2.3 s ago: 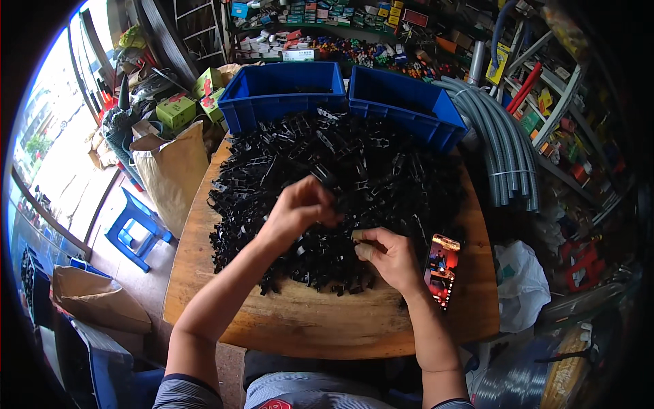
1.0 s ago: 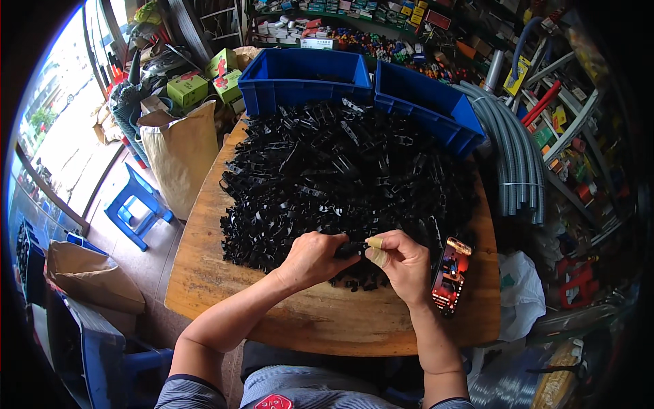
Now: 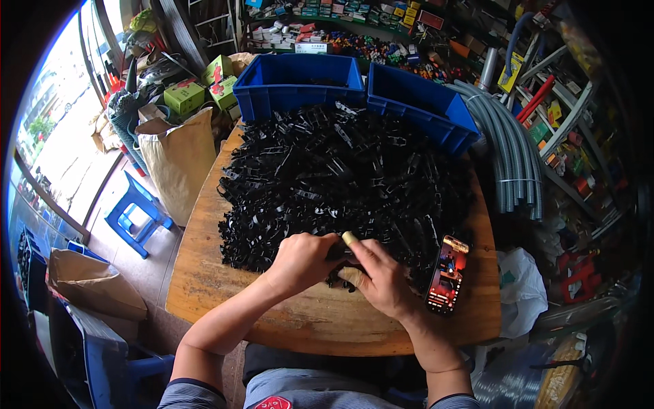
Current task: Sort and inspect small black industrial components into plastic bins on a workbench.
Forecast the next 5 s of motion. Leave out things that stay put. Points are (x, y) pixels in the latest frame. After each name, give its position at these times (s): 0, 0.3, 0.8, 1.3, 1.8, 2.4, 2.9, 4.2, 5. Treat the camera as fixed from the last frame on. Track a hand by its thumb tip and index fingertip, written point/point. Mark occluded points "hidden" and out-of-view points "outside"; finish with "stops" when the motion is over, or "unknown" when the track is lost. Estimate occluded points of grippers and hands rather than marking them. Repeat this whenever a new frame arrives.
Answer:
black plastic component: (338, 252) (339, 269) (406, 123) hidden hidden hidden hidden hidden hidden
black plastic component: hidden hidden hidden hidden hidden (350, 229) (350, 239) (344, 273) hidden
left hand: (340, 261)/(330, 251) (341, 277)/(329, 264) (398, 141)/(390, 138) (357, 211)/(358, 205) (357, 217)/(364, 206) (356, 238)/(345, 225) (355, 245)/(333, 241) (343, 269)/(331, 257) (356, 165)/(356, 163)
right hand: (346, 264)/(347, 242) (353, 277)/(347, 257) (356, 268)/(360, 256) (366, 253)/(366, 243) (380, 235)/(381, 224) (378, 238)/(379, 226) (365, 248)/(369, 239) (357, 272)/(350, 252) (362, 262)/(361, 255)

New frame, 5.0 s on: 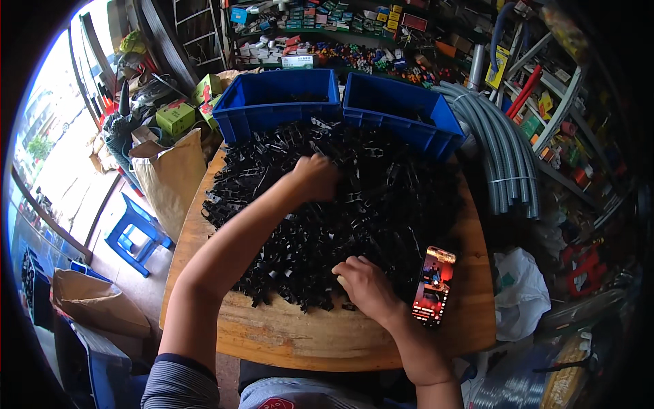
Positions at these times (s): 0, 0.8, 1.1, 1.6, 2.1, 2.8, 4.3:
black plastic component: hidden (301, 179) (303, 210) (324, 260) (314, 274) (313, 256) hidden
left hand: (331, 179)/(332, 177) (306, 192)/(307, 181) (312, 223)/(304, 208) (328, 267)/(309, 264) (315, 278)/(306, 269) (325, 268)/(316, 258) (318, 256)/(326, 245)
right hand: (341, 278)/(339, 271) (346, 262)/(344, 249) (349, 258)/(347, 243) (342, 258)/(341, 252) (325, 280)/(324, 265) (343, 277)/(339, 258) (343, 256)/(345, 244)

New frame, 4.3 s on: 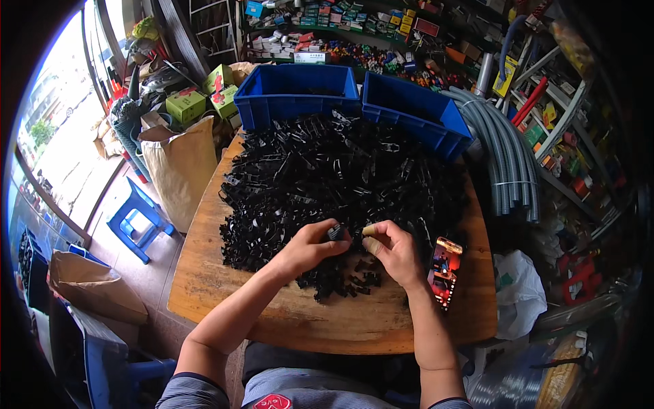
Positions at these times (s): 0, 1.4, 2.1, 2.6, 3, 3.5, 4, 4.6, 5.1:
black plastic component: (337, 234) (339, 246) (342, 248) (341, 249) (338, 258) (335, 263) (398, 88) hidden hidden
black plastic component: hidden hidden hidden hidden hidden hidden hidden (326, 198) (348, 246)
left hand: (341, 239)/(347, 230) (344, 255)/(332, 249) (345, 255)/(332, 249) (344, 255)/(325, 251) (340, 265)/(323, 257) (337, 268)/(324, 259) (399, 111)/(387, 103) (329, 214)/(326, 203) (350, 256)/(345, 248)
right hand: (363, 241)/(365, 230) (357, 250)/(360, 238) (357, 249)/(362, 245) (355, 250)/(357, 241) (347, 262)/(345, 247) (353, 266)/(344, 246) (346, 259)/(344, 247) (361, 246)/(358, 230) (354, 250)/(353, 234)

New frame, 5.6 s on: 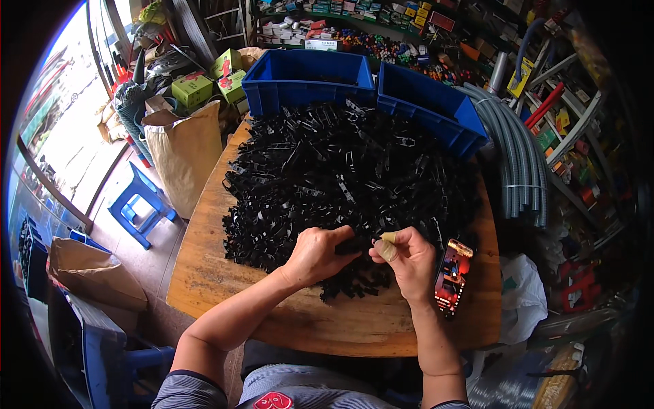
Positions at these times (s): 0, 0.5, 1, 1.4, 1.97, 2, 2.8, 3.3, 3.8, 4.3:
black plastic component: (353, 245) (351, 249) (350, 250) (350, 249) (349, 254) (349, 254) (351, 206) hidden hidden hidden
black plastic component: hidden hidden hidden hidden hidden hidden hidden hidden (355, 230) (355, 247)
left hand: (357, 253)/(345, 244) (351, 255)/(341, 244) (349, 257)/(340, 247) (347, 256)/(340, 247) (342, 261)/(340, 248) (343, 262)/(340, 249) (374, 215)/(359, 208) (351, 196)/(358, 190) (362, 240)/(356, 230) (359, 255)/(340, 249)
right hand: (379, 242)/(383, 241) (372, 249)/(380, 253) (370, 252)/(381, 259) (367, 253)/(368, 248) (364, 257)/(363, 248) (364, 258)/(362, 248) (401, 246)/(402, 228) (370, 256)/(377, 244) (385, 239)/(385, 229) (376, 251)/(375, 241)

